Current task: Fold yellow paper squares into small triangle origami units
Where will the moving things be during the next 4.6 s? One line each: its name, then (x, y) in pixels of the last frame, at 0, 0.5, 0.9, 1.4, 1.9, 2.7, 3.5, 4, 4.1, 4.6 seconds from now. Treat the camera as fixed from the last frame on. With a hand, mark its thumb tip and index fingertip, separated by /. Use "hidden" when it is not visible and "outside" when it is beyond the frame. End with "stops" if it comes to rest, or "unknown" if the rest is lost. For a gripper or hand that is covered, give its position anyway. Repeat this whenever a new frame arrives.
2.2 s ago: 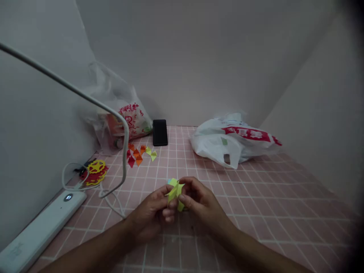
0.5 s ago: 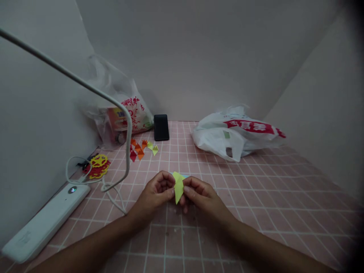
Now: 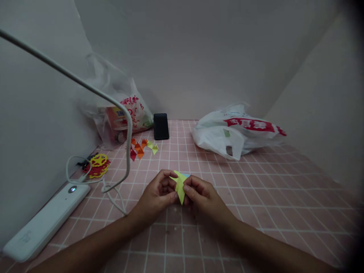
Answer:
left hand: (182, 193)/(177, 181) (179, 187)/(174, 184) (180, 188)/(173, 187) (180, 187)/(179, 187) (180, 187)/(177, 190) (180, 188)/(178, 187) (182, 190)/(179, 191) (180, 188)/(177, 189) (180, 188)/(177, 188) (177, 190)/(178, 185)
right hand: (181, 185)/(185, 193) (181, 187)/(181, 192) (181, 187)/(184, 187) (182, 186)/(183, 186) (182, 187)/(181, 186) (183, 186)/(185, 192) (182, 189)/(184, 192) (182, 191)/(184, 191) (182, 192)/(183, 192) (181, 196)/(180, 197)

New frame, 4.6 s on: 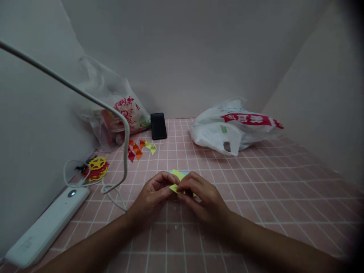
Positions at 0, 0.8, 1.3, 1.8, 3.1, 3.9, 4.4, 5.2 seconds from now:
left hand: (175, 189)/(176, 183) (178, 190)/(174, 184) (176, 194)/(177, 186) (176, 196)/(179, 187) (177, 192)/(176, 193) (175, 188)/(172, 187) (174, 186)/(169, 189) (180, 192)/(175, 195)
right hand: (179, 194)/(177, 195) (180, 191)/(177, 193) (182, 192)/(177, 196) (184, 194)/(180, 198) (185, 191)/(181, 196) (183, 183)/(185, 187) (184, 182)/(185, 187) (179, 187)/(183, 194)

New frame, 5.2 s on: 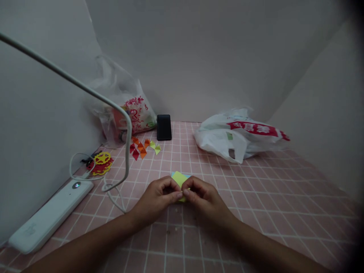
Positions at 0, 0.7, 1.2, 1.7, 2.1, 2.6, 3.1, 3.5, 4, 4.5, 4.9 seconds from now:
right hand: (184, 189)/(187, 196) (188, 182)/(191, 195) (185, 189)/(188, 194) (185, 192)/(186, 193) (181, 195)/(185, 194) (188, 189)/(191, 196) (184, 192)/(182, 193) (181, 195)/(186, 200) (187, 199)/(184, 206) (186, 191)/(185, 200) (188, 191)/(186, 199)

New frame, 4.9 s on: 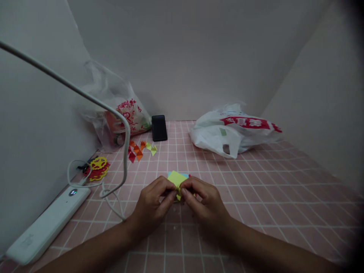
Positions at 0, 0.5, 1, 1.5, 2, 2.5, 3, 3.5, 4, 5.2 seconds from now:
left hand: (175, 192)/(177, 194) (174, 191)/(177, 195) (175, 191)/(177, 195) (173, 190)/(177, 194) (174, 192)/(177, 195) (174, 191)/(178, 194) (181, 195)/(181, 197) (182, 197)/(181, 198) (180, 194)/(179, 194) (173, 180)/(171, 182)
right hand: (183, 190)/(181, 197) (184, 191)/(182, 198) (185, 190)/(182, 196) (182, 190)/(181, 196) (184, 192)/(182, 199) (183, 189)/(180, 192) (182, 192)/(179, 194) (182, 192)/(181, 197) (184, 189)/(184, 196) (181, 204)/(170, 201)

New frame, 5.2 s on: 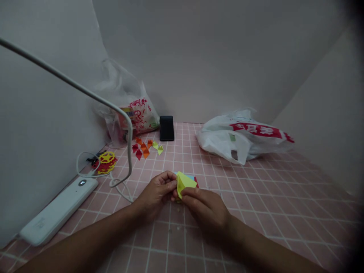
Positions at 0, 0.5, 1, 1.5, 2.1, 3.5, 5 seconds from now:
folded yellow origami paper: (181, 188) (182, 189) (184, 196) (184, 200) stops
left hand: (181, 180)/(177, 182) (181, 181)/(177, 182) (184, 186)/(180, 185) (186, 192)/(180, 189) (187, 193)/(181, 191) (187, 193)/(181, 194) (186, 195)/(182, 196)
right hand: (187, 204)/(177, 200) (195, 194)/(189, 193) (184, 187)/(187, 191) (183, 192)/(187, 192) (186, 194)/(187, 199) (186, 193)/(187, 199) (188, 185)/(189, 194)

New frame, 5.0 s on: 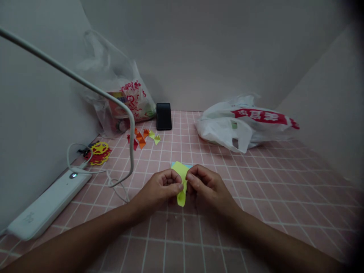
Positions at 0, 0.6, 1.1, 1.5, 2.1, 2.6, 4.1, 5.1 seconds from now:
folded yellow origami paper: (182, 193) (183, 191) (181, 189) (182, 190) (181, 185) stops
left hand: (185, 186)/(180, 186) (184, 184)/(178, 183) (184, 181)/(179, 176) (184, 182)/(182, 179) (176, 180)/(175, 182) (176, 181)/(175, 186) (182, 176)/(181, 183) (183, 177)/(181, 184)
right hand: (187, 175)/(188, 184) (187, 173)/(190, 187) (180, 183)/(185, 181) (178, 185)/(185, 181) (181, 183)/(185, 182) (186, 182)/(188, 188) (184, 177)/(183, 181) (182, 178)/(186, 182)

